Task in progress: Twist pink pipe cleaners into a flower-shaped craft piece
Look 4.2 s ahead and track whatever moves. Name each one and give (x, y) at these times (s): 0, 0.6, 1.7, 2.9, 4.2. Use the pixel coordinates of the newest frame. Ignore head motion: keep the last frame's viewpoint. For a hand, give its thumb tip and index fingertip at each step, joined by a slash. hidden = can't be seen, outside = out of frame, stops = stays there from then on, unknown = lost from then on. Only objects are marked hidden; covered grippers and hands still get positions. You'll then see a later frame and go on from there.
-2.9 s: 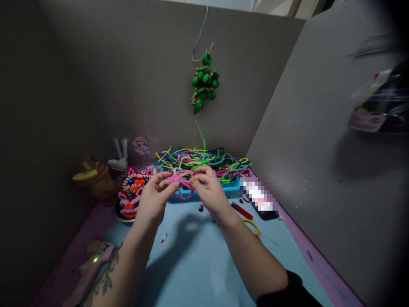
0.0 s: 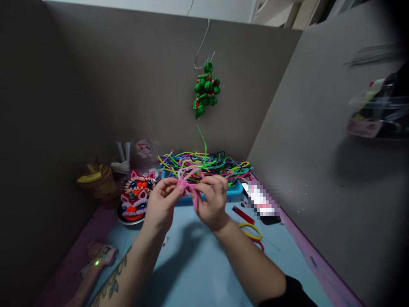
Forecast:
left hand: (187, 186)/(178, 182) (187, 188)/(177, 185) (184, 185)/(176, 185) (188, 190)/(181, 187) (184, 187)/(185, 188)
right hand: (194, 187)/(192, 187) (191, 188)/(187, 187) (192, 190)/(184, 192) (188, 187)/(191, 189) (193, 183)/(194, 189)

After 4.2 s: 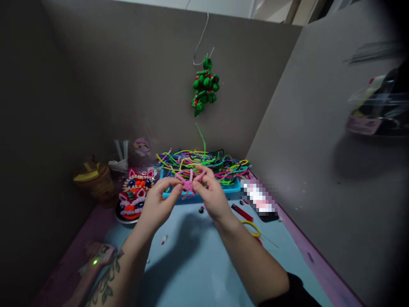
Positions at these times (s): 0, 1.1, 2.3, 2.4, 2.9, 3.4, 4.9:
left hand: (183, 185)/(183, 187) (182, 185)/(178, 172) (185, 184)/(175, 176) stops
right hand: (192, 182)/(193, 188) (194, 176)/(193, 181) (189, 185)/(185, 181) (188, 185)/(184, 182) (190, 185)/(186, 188) (189, 185)/(186, 186) (187, 192)/(181, 188)

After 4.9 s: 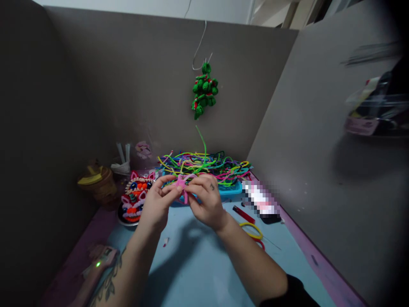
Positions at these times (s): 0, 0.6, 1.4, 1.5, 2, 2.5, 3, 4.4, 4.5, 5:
pink pipe cleaner flower piece: (182, 183) (183, 184) (185, 185) (187, 188) (190, 179) (185, 182) (182, 182) stops
left hand: (185, 188)/(175, 179) (186, 189)/(174, 177) (183, 191)/(174, 176) (184, 192)/(177, 177) (176, 184)/(171, 174) (188, 188)/(173, 176) stops
right hand: (188, 194)/(182, 190) (187, 186)/(190, 190) (194, 184)/(195, 179) (192, 187)/(192, 184) (197, 178)/(195, 185) (190, 183)/(189, 191) (193, 185)/(190, 183) (187, 192)/(186, 189) (186, 192)/(184, 190) (191, 195)/(176, 197)

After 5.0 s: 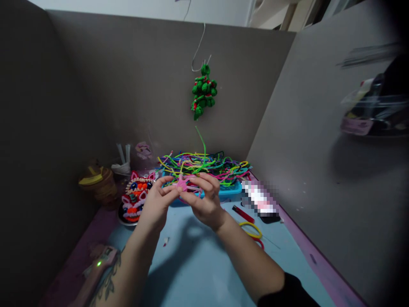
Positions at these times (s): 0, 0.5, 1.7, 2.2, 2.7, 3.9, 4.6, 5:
left hand: (184, 187)/(172, 179) (188, 190)/(175, 180) (181, 186)/(172, 177) (183, 185)/(172, 177) (185, 188)/(172, 177) (185, 187)/(180, 184) (183, 186)/(177, 183) (186, 187)/(180, 184)
right hand: (190, 195)/(176, 196) (191, 191)/(187, 191) (194, 182)/(195, 190) (188, 185)/(186, 184) (188, 187)/(188, 189) stops

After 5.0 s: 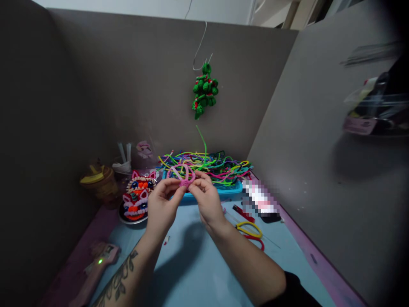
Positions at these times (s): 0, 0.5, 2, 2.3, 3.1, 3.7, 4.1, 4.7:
left hand: (186, 186)/(180, 183) (185, 185)/(178, 183) (189, 189)/(178, 181) (185, 185)/(176, 176) (185, 186)/(175, 175) (182, 183)/(170, 175) (178, 181)/(164, 172) (185, 188)/(176, 178)
right hand: (189, 184)/(189, 189) (189, 186)/(185, 187) (190, 185)/(189, 192) (190, 182)/(189, 188) (188, 183)/(190, 189) (189, 182)/(187, 181) (210, 170)/(208, 168) (216, 218)/(216, 213)

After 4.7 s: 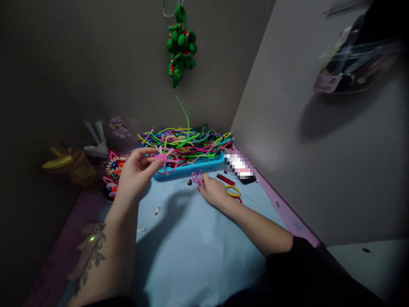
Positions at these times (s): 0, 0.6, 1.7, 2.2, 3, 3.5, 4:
pink pipe cleaner flower piece: (166, 159) (171, 180) (182, 208) (184, 209) (182, 204) (185, 204) (188, 205)
short light pink pipe cleaner: hidden (197, 181) (188, 202) (188, 201) (189, 203) (189, 195) (192, 192)
left hand: (166, 160)/(156, 153) (173, 179)/(161, 173) (178, 203)/(179, 199) (183, 208)/(182, 203) (183, 208)/(180, 204) (185, 213)/(185, 208) (188, 213)/(187, 210)
right hand: (201, 187)/(201, 183) (201, 187)/(201, 180) (192, 202)/(187, 202) (194, 201)/(189, 204) (192, 207)/(189, 202) (187, 210)/(188, 202) (190, 208)/(191, 204)

